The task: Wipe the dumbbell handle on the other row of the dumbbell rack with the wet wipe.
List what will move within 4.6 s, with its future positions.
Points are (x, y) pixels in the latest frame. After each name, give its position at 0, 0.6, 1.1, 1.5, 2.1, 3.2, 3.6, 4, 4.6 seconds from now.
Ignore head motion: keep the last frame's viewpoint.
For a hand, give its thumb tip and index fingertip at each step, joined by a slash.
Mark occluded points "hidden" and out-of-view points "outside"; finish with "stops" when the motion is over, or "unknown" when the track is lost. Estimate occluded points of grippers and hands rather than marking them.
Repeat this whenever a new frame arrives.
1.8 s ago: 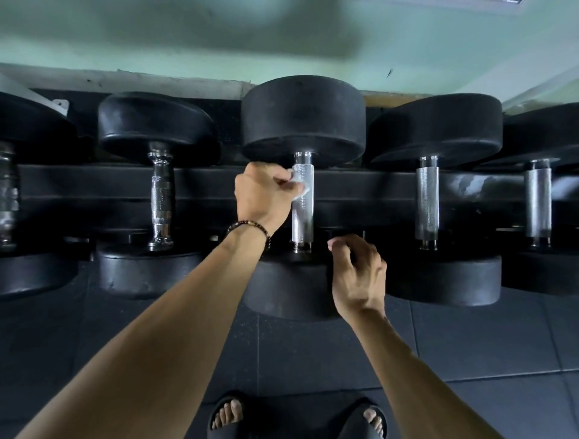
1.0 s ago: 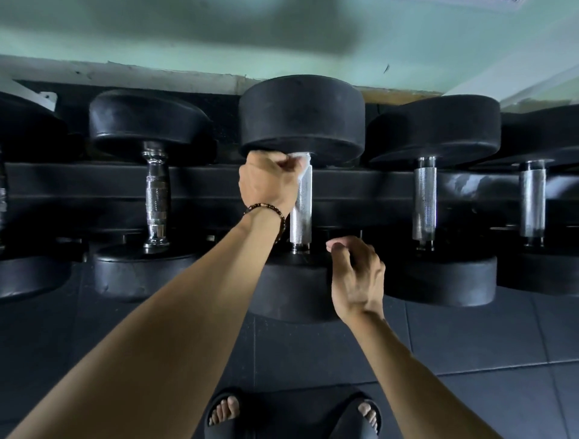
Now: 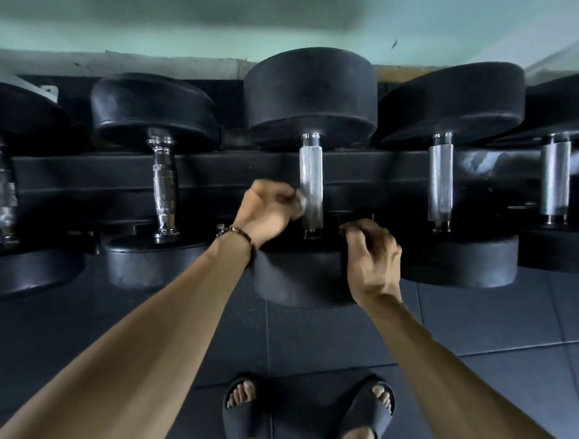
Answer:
white wet wipe: (299, 202) (299, 162) (295, 187) (295, 174) (299, 199) (292, 203) (403, 217) (491, 201) (450, 166)
left hand: (299, 204)/(301, 212) (305, 161)/(304, 159) (300, 194)/(306, 198) (301, 175)/(310, 178) (296, 210)/(312, 202) (288, 209)/(301, 196) (414, 210)/(407, 202) (481, 206)/(477, 197) (442, 224)/(445, 224)
right hand: (354, 229)/(339, 235) (356, 230)/(337, 230) (353, 231)/(336, 232) (355, 231)/(337, 233) (354, 232)/(336, 231) (353, 227)/(335, 221) (412, 209)/(406, 207) (491, 194)/(503, 193) (452, 157)/(449, 162)

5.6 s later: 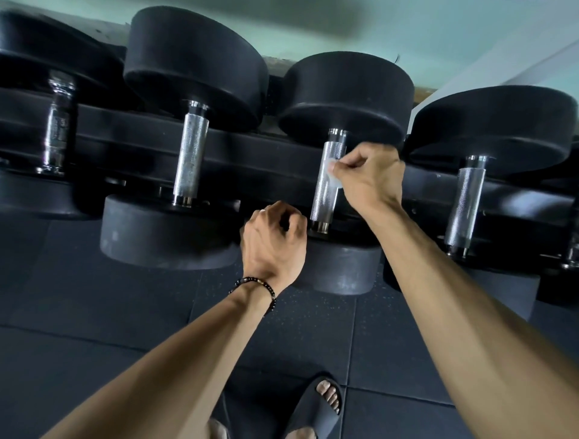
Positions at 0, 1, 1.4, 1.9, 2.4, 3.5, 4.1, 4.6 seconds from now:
white wet wipe: (334, 172) (333, 224) (337, 206) (341, 186) (337, 180) (342, 191) (333, 160) (319, 212)
right hand: (327, 161)/(336, 168) (330, 227)/(337, 226) (336, 209)/(340, 196) (339, 193)/(338, 175) (332, 172)/(337, 169) (339, 193)/(337, 182) (336, 173)/(336, 158) (334, 222)/(318, 209)

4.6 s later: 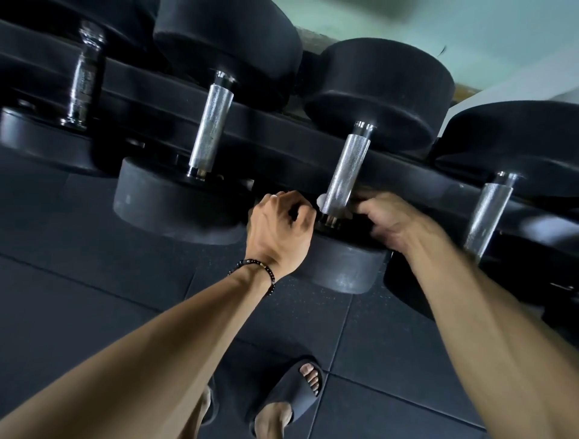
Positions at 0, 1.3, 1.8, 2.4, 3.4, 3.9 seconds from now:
white wet wipe: (331, 205) (343, 224) (340, 144) (327, 177) (329, 199) (344, 144)
left hand: (301, 204)/(312, 212) (345, 214)/(352, 211) (338, 143)/(342, 133) (330, 179)/(344, 175) (312, 201)/(325, 204) (345, 153)/(345, 145)
right hand: (344, 217)/(331, 202) (342, 222)/(345, 219) (368, 237)/(355, 229) (372, 238)/(351, 243) (365, 237)/(351, 243) (364, 237)/(349, 241)

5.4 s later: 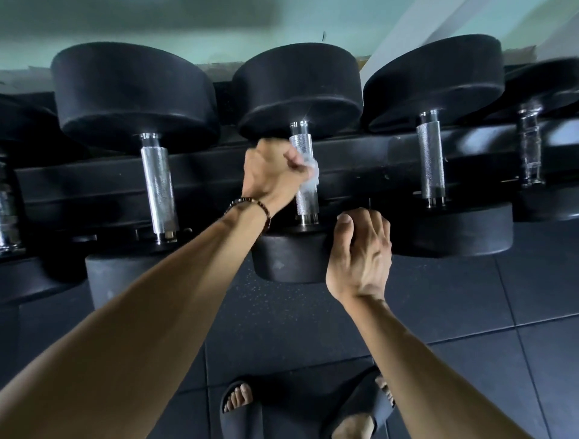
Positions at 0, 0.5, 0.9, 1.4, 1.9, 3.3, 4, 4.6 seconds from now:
white wet wipe: (309, 172) (306, 143) (300, 140) (316, 176) (316, 199) (323, 193) (480, 170) (432, 124)
left hand: (310, 173)/(301, 170) (310, 138)/(302, 136) (306, 141)/(298, 138) (312, 186)/(316, 185) (318, 198)/(315, 207) (333, 186)/(329, 188) (458, 171)/(463, 174) (440, 193)/(439, 201)
right hand: (349, 216)/(337, 227) (349, 217)/(336, 227) (348, 217)/(337, 225) (348, 217)/(337, 226) (349, 217)/(338, 227) (343, 216)/(340, 204) (480, 169)/(495, 165) (442, 118)/(437, 124)

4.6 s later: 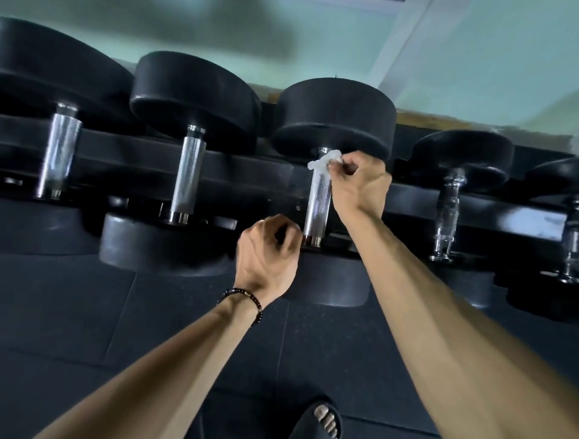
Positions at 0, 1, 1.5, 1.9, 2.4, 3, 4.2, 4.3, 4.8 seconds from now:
white wet wipe: (325, 162) (325, 194) (324, 215) (320, 216) (322, 214) (324, 209) (328, 213) (332, 193) (327, 228)
right hand: (334, 158)/(332, 164) (333, 191)/(330, 193) (319, 200)/(328, 200) (317, 200)/(330, 206) (320, 206)/(329, 208) (328, 208)/(329, 200) (331, 217)/(327, 201) (334, 201)/(329, 183) (328, 239)/(320, 219)

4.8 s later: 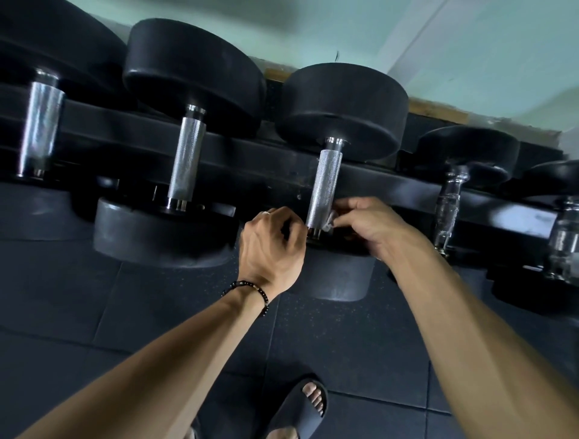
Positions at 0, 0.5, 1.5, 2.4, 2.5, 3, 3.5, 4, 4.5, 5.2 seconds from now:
white wet wipe: (329, 220) (339, 190) (305, 202) (330, 207) (321, 210) (312, 152) (315, 170) (310, 181) (326, 160) (302, 206)
left hand: (292, 220)/(302, 229) (292, 221)/(302, 229) (292, 220)/(300, 228) (329, 217)/(320, 188) (327, 216)/(332, 200) (316, 158)/(313, 158) (318, 170)/(312, 170) (315, 181)/(315, 177) (315, 176)/(332, 162) (305, 202)/(312, 196)
right hand: (330, 231)/(323, 210) (337, 194)/(334, 175) (330, 214)/(318, 202) (336, 206)/(337, 195) (326, 206)/(327, 197) (352, 209)/(340, 209) (349, 213)/(340, 215) (341, 230)/(341, 235) (345, 232)/(340, 244) (344, 231)/(339, 248)

